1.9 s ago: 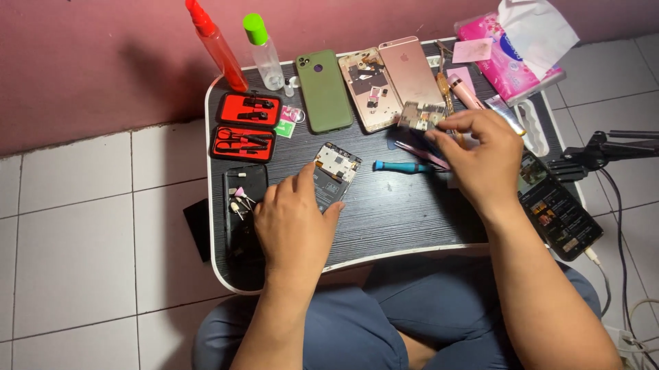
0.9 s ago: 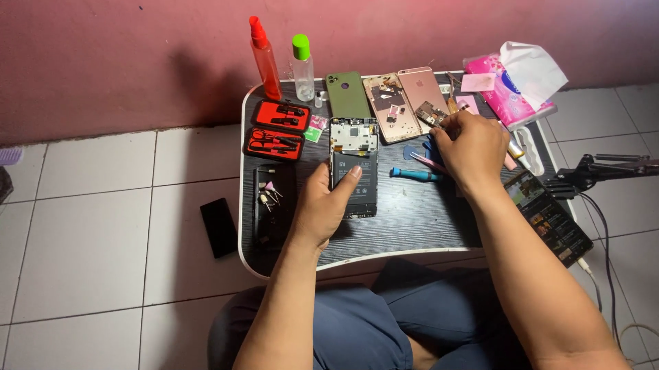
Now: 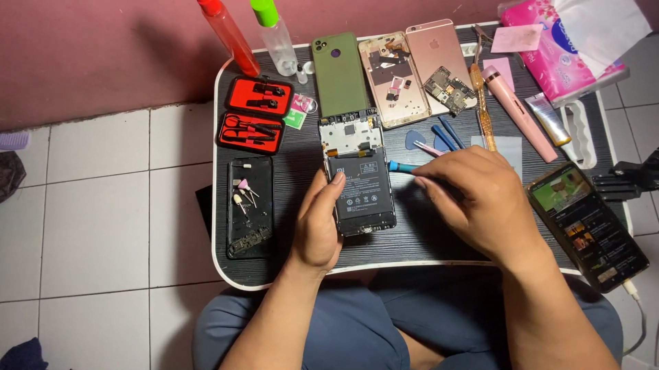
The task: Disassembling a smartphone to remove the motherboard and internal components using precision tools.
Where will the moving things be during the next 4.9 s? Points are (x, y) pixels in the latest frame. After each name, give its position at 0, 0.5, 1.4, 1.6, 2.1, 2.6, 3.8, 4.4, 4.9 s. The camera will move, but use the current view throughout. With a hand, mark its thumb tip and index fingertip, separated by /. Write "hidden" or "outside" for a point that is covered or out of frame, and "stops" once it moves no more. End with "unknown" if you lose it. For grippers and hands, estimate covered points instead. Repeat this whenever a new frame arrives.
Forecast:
opened smartphone with exposed battery: (357, 173) (367, 177) (348, 166) (347, 164) (318, 157) (322, 157) (316, 156) (322, 156) (324, 153)
teal precision screwdriver: (405, 168) (405, 168) (405, 168) (405, 168) (405, 168) (405, 168) (408, 218) (401, 223) (400, 217)
left hand: (339, 176)/(352, 147) (328, 179)/(360, 159) (300, 179)/(347, 151) (301, 178)/(345, 151) (286, 174)/(315, 127) (299, 174)/(332, 140) (275, 173)/(331, 138) (278, 173)/(336, 137) (286, 172)/(340, 139)
right hand: (419, 181)/(419, 176) (417, 183)/(413, 175) (386, 222)/(392, 193) (391, 217)/(391, 195) (487, 148)/(482, 138) (495, 154)/(496, 149) (397, 220)/(393, 210) (388, 226)/(383, 215) (390, 235)/(392, 202)

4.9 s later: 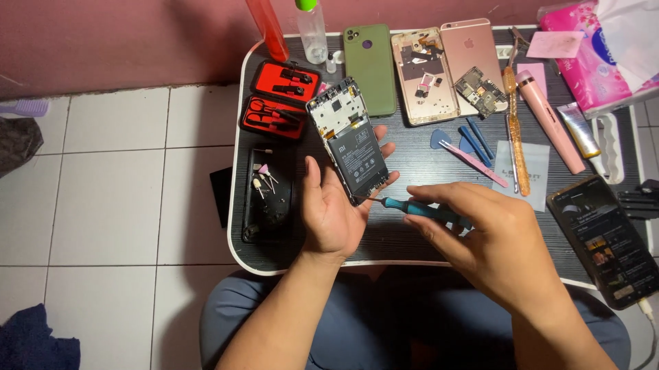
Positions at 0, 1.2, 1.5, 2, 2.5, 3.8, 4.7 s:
opened smartphone with exposed battery: (348, 141) (357, 146) (356, 148) (356, 146) (360, 151) (353, 148) (316, 133)
teal precision screwdriver: (422, 210) (415, 210) (409, 209) (423, 207) (423, 213) (424, 214) (471, 115)
left hand: (308, 156)/(364, 129) (315, 160)/(380, 136) (310, 161)/(375, 136) (307, 161)/(375, 136) (310, 167)/(377, 140) (300, 166)/(370, 133) (263, 159)/(331, 114)
right hand: (410, 227)/(415, 195) (388, 217)/(403, 217) (389, 218)/(420, 231) (391, 213)/(423, 226) (390, 235)/(412, 206) (403, 230)/(407, 216) (478, 121)/(478, 111)

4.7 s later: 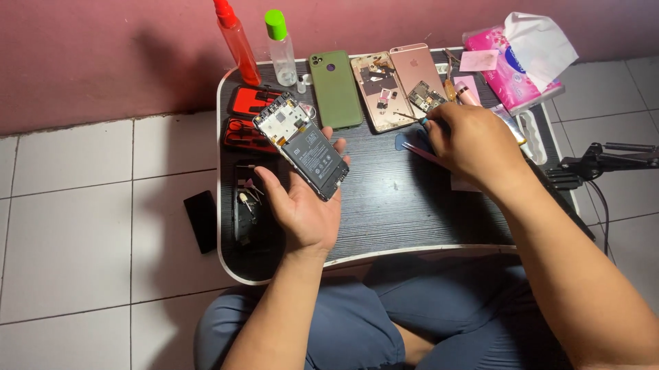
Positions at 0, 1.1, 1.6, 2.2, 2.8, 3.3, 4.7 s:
opened smartphone with exposed battery: (302, 146) (300, 145) (293, 145) (295, 145) (305, 145) (313, 147) (325, 148)
teal precision screwdriver: (426, 123) hidden hidden hidden (431, 138) (385, 217) (364, 213)
left hand: (257, 173)/(313, 128) (254, 173)/(309, 127) (247, 173)/(304, 126) (249, 172)/(302, 125) (253, 169)/(316, 125) (258, 171)/(328, 130) (278, 171)/(336, 136)
right hand: (433, 126)/(433, 118) (435, 119)/(420, 109) (406, 115)/(418, 113) (385, 171)/(384, 165) (430, 107)/(427, 113) (376, 220)/(369, 209) (363, 214)/(388, 223)

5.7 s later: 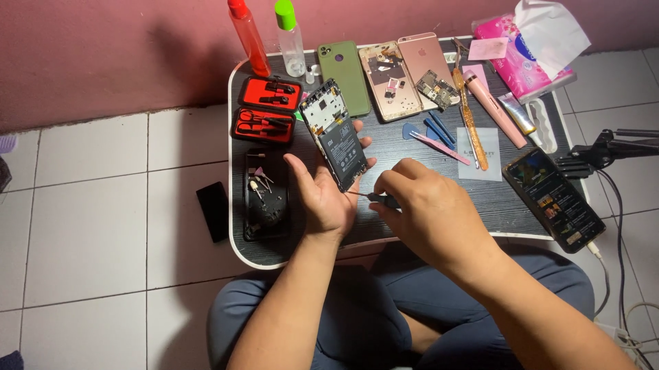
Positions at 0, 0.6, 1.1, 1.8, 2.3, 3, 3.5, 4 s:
opened smartphone with exposed battery: (335, 135) (331, 134) (330, 135) (329, 135) (324, 135) (328, 136) (336, 136) (311, 135)
teal precision screwdriver: (388, 201) (385, 198) (388, 200) (388, 200) (383, 192) (368, 194) (369, 193) (380, 179)
left hand: (286, 159)/(335, 124) (283, 157)/(332, 123) (282, 158)/(332, 122) (283, 157)/(331, 122) (276, 159)/(321, 121) (285, 163)/(325, 122) (281, 165)/(334, 121) (261, 164)/(305, 118)
right hand: (378, 206)/(383, 194) (374, 203)/(375, 193) (380, 201)/(382, 197) (379, 203)/(377, 195) (369, 195)/(370, 184) (360, 195)/(363, 184) (359, 196)/(367, 185) (377, 184)/(374, 169)

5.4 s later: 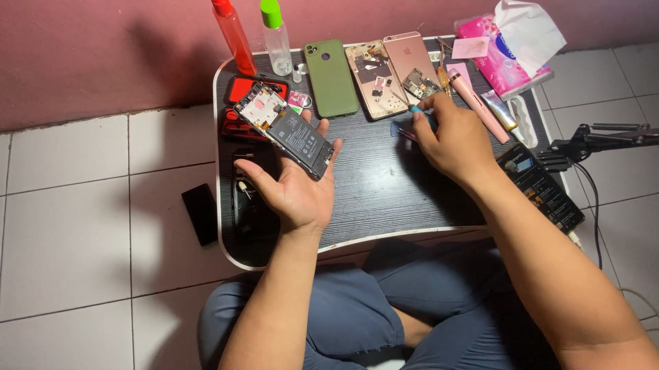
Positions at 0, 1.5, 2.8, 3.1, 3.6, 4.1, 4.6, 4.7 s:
opened smartphone with exposed battery: (285, 132) (300, 133) (316, 140) (320, 142) (325, 144) stops
teal precision screwdriver: (422, 114) (386, 191) (388, 163) (396, 158) (403, 157) (395, 171) (402, 164) (401, 166)
left hand: (238, 163)/(279, 115) (244, 163)/(312, 112) (272, 167)/(324, 122) (276, 169)/(327, 124) (284, 170)/(331, 126) (284, 170)/(318, 131) stops
right hand: (419, 118)/(422, 111) (374, 197)/(378, 183) (394, 169)/(416, 154) (409, 164)/(423, 145) (401, 166)/(429, 148) (389, 181)/(421, 165) (409, 173)/(429, 158) (401, 174)/(429, 160)

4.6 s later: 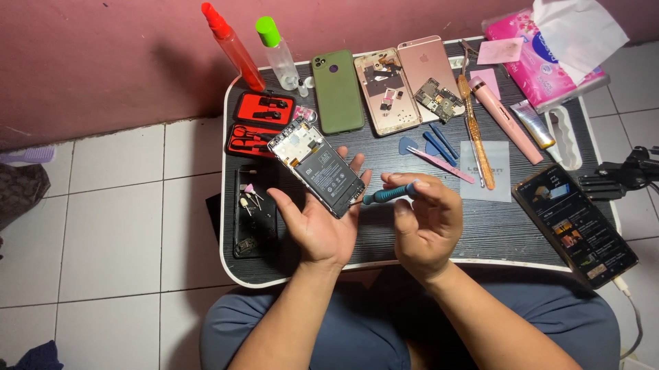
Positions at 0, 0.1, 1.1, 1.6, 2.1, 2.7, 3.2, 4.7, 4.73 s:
opened smartphone with exposed battery: (317, 168) (317, 168) (317, 167) (316, 167) (316, 167) (315, 167) (310, 167) (379, 134) (375, 136)
teal precision screwdriver: (388, 194) (389, 195) (387, 193) (390, 188) (391, 189) (390, 189) (408, 176) (481, 97) (488, 101)
left hand: (270, 191)/(314, 148) (270, 191)/(313, 149) (268, 190)/(314, 147) (268, 190)/(313, 148) (268, 190)/(313, 148) (268, 190)/(313, 148) (263, 189)/(309, 147) (333, 121)/(397, 110) (331, 125)/(388, 114)
right hand: (397, 203)/(418, 190) (391, 203)/(420, 191) (389, 203)/(418, 184) (393, 200)/(424, 177) (395, 199)/(427, 176) (393, 200)/(425, 179) (411, 185)/(450, 166) (480, 104)/(533, 84) (482, 108)/(536, 87)

